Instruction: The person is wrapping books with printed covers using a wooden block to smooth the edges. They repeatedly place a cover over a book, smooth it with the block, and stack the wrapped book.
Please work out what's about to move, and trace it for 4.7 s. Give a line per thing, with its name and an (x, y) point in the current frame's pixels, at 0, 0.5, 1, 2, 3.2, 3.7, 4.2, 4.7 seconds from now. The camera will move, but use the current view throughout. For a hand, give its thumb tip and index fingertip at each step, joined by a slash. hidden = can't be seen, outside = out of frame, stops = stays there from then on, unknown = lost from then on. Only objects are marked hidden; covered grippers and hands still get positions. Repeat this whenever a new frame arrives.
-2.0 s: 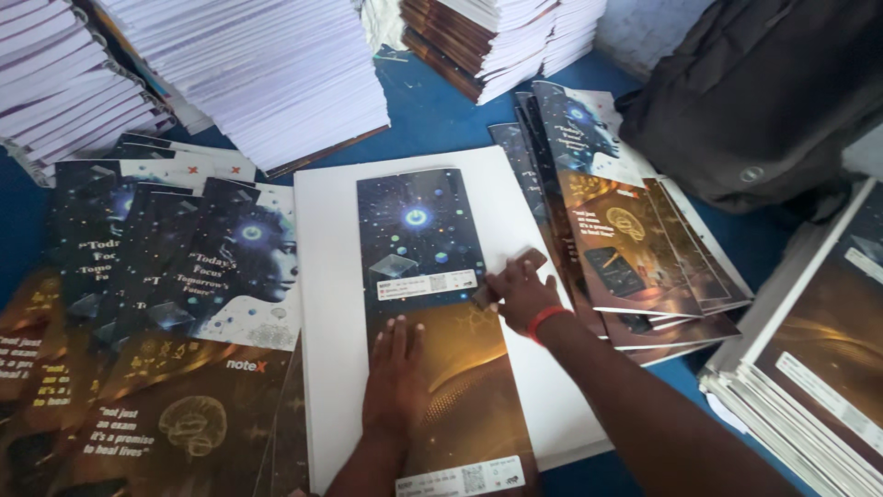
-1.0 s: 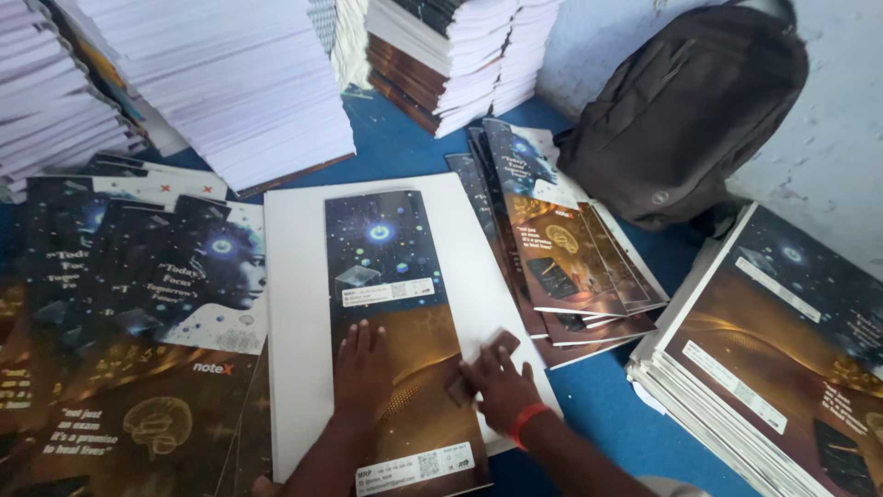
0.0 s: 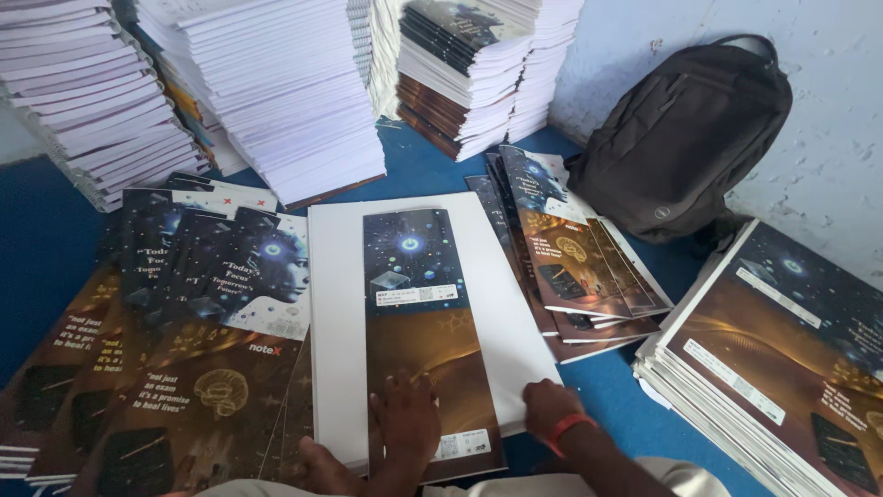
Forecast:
wooden block: (537, 410) (562, 455) stops
printed notebook with white inner pages: (424, 326) (423, 327) (523, 243) (574, 238) stops
left hand: (435, 401)/(423, 376) (435, 401)/(423, 378) (423, 385)/(407, 363) (427, 395)/(409, 370) (428, 407)/(408, 373) (429, 405)/(409, 372) (439, 405)/(415, 375) (448, 401)/(434, 370)
right hand: (531, 413)/(530, 403) (475, 407)/(488, 388) (562, 283)/(567, 270) (557, 286)/(560, 295) (534, 369)/(549, 344) (539, 354)/(552, 334) (520, 333)/(532, 329) (539, 305)/(547, 303)

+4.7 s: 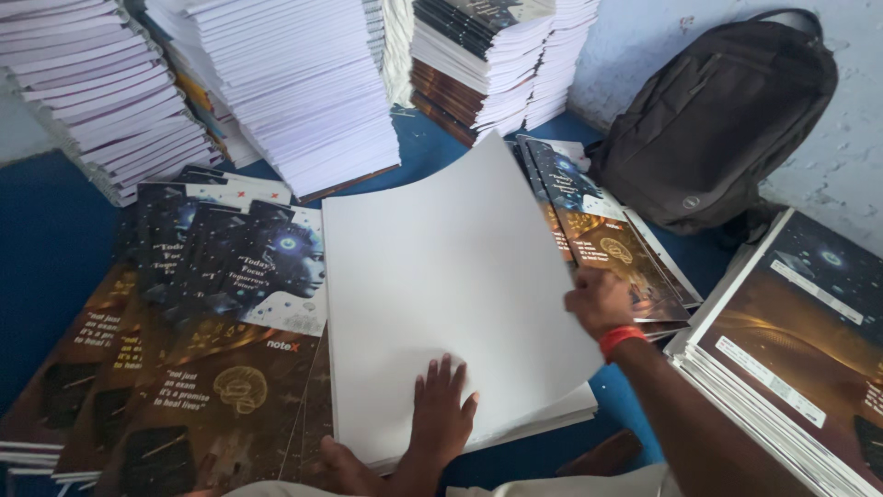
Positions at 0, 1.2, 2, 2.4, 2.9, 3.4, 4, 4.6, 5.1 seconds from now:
left hand: (475, 399)/(459, 367) (424, 360)/(417, 354) (427, 368)/(425, 375) (426, 368)/(405, 350) (412, 359)/(384, 344) (411, 353)/(378, 344) (408, 336)/(387, 341) (424, 355)/(426, 318) (427, 353)/(427, 319)
right hand: (569, 299)/(577, 296) (434, 377)/(445, 332) (467, 310)/(464, 282) (454, 318)/(456, 270) (435, 330)/(440, 282) (433, 332)/(437, 286) (430, 332)/(436, 287) (431, 330)/(436, 287) (471, 363)/(458, 334)

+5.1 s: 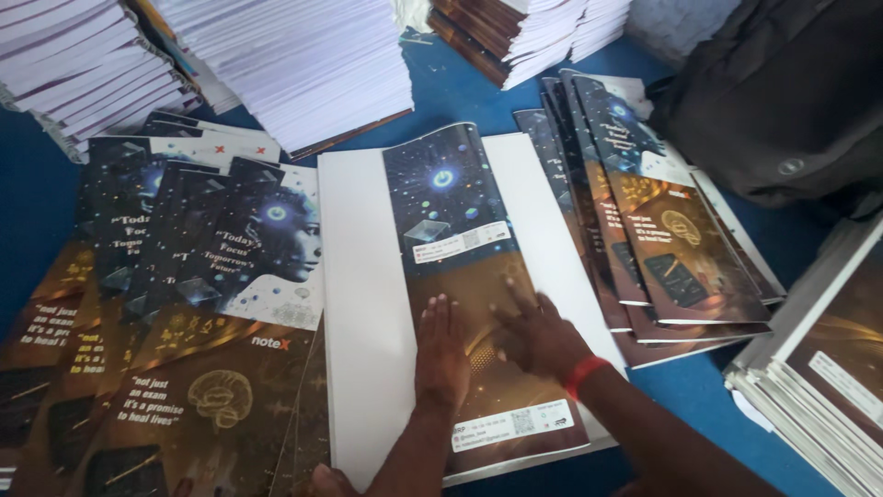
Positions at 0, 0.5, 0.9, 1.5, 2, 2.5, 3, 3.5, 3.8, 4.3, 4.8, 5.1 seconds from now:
wooden block: hidden (635, 491) (635, 491) (611, 431) (592, 381) (504, 252) (501, 256) (512, 277) (521, 298) (534, 327) (543, 350) (545, 370)
right hand: (504, 355)/(490, 321) (565, 439)/(533, 365) (636, 464)/(614, 429) (630, 469)/(634, 471) (640, 379)/(578, 359) (506, 265)/(489, 248) (506, 272)/(490, 256) (524, 317)/(498, 274) (526, 315)/(507, 301) (528, 342)/(519, 334) (533, 367)/(529, 358) (538, 382)/(527, 368)

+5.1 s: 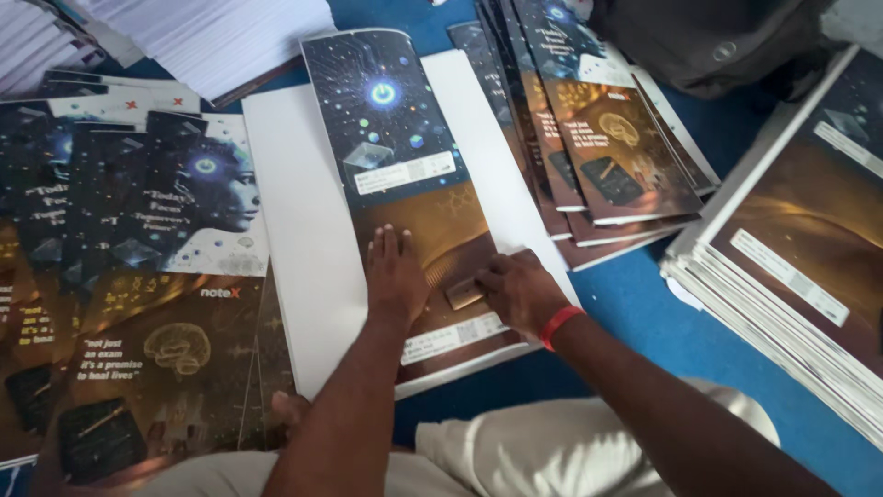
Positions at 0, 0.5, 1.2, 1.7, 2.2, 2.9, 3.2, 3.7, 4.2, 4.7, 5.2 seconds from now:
wooden block: (490, 280) (496, 315) (513, 328) (496, 263) (483, 228) (465, 189) (462, 177) (456, 157) (449, 142) (441, 129) (438, 119)
left hand: (414, 262)/(403, 229) (450, 285)/(405, 229) (452, 288)/(402, 228) (435, 290)/(400, 241) (425, 288)/(393, 247) (426, 286)/(394, 246) (425, 286)/(395, 246) (428, 285)/(396, 245) (426, 283)/(395, 243) stops
right hand: (485, 293)/(475, 282) (498, 322)/(484, 304) (521, 353)/(517, 336) (497, 316)/(480, 273) (476, 280)/(466, 237) (461, 233)/(452, 196) (455, 221)/(448, 184) (449, 199)/(441, 165) (442, 183)/(433, 150) (434, 167)/(425, 134) (430, 155)/(421, 124)

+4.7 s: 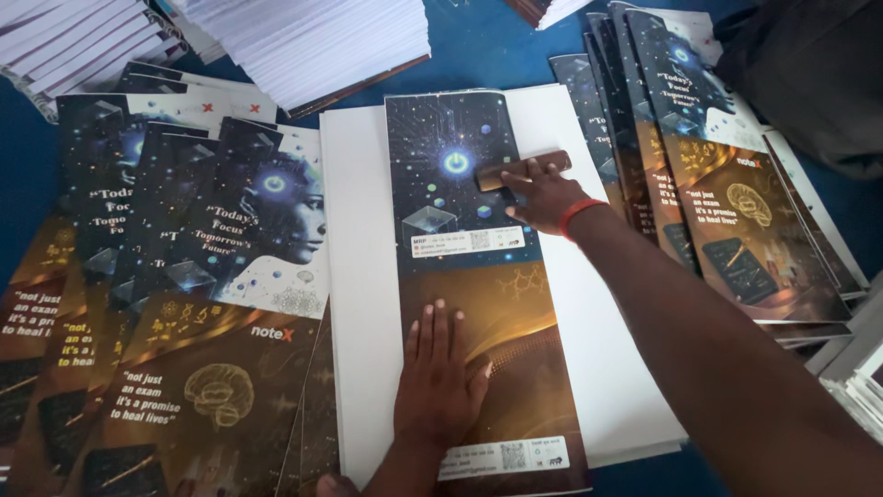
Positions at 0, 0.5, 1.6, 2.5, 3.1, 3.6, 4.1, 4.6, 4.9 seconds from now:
wooden block: (523, 171) (520, 160) (515, 124) (526, 124) (552, 212) (582, 317) (629, 397) (637, 427) (641, 444)
printed notebook with white inner pages: (476, 283) (474, 286) (478, 287) (475, 283) (475, 271) (475, 274) (479, 263) (487, 280) (541, 234)
left hand: (485, 365)/(454, 314) (486, 363)/(453, 311) (486, 360)/(453, 309) (481, 354)/(449, 305) (483, 352)/(452, 301) (480, 350)/(451, 302) (491, 350)/(459, 299) (498, 382)/(473, 327) (476, 365)/(452, 325)
right hand: (509, 214)/(503, 175) (505, 199)/(499, 162) (497, 163)/(494, 126) (513, 153)/(509, 122) (560, 241)/(523, 211) (597, 355)/(581, 318) (627, 445)/(635, 398) (560, 418)/(572, 403) (642, 338)/(638, 313)

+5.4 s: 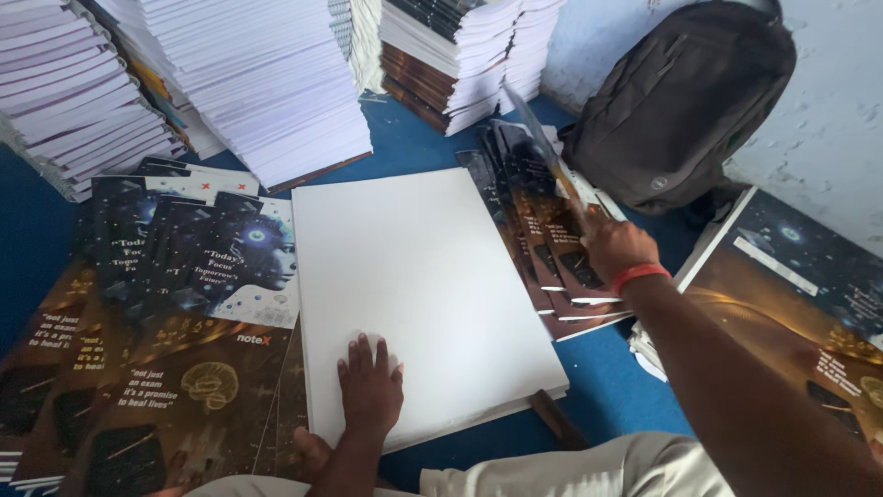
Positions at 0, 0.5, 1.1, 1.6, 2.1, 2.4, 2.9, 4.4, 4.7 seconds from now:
printed notebook with white inner pages: (563, 179) (567, 221) stops
printed notebook with white inner pages: (417, 297) (417, 297) (398, 303) (370, 307) (328, 308) (313, 289) (324, 263) (336, 246) (339, 245)
left hand: (399, 369)/(378, 340) (392, 368)/(364, 341) (390, 370)/(361, 341) (412, 371)/(390, 340) (385, 335)/(387, 338) (389, 335)/(386, 340) (383, 338)/(373, 346) (372, 336)/(345, 324) (370, 334)/(348, 322)
right hand: (588, 230)/(592, 217) (524, 356)/(536, 332) (529, 325)/(549, 300) (526, 290)/(538, 273) (424, 360)/(418, 332) (392, 373)/(396, 360) (417, 293)/(415, 242) (372, 310)/(384, 258) (371, 310)/(384, 260)

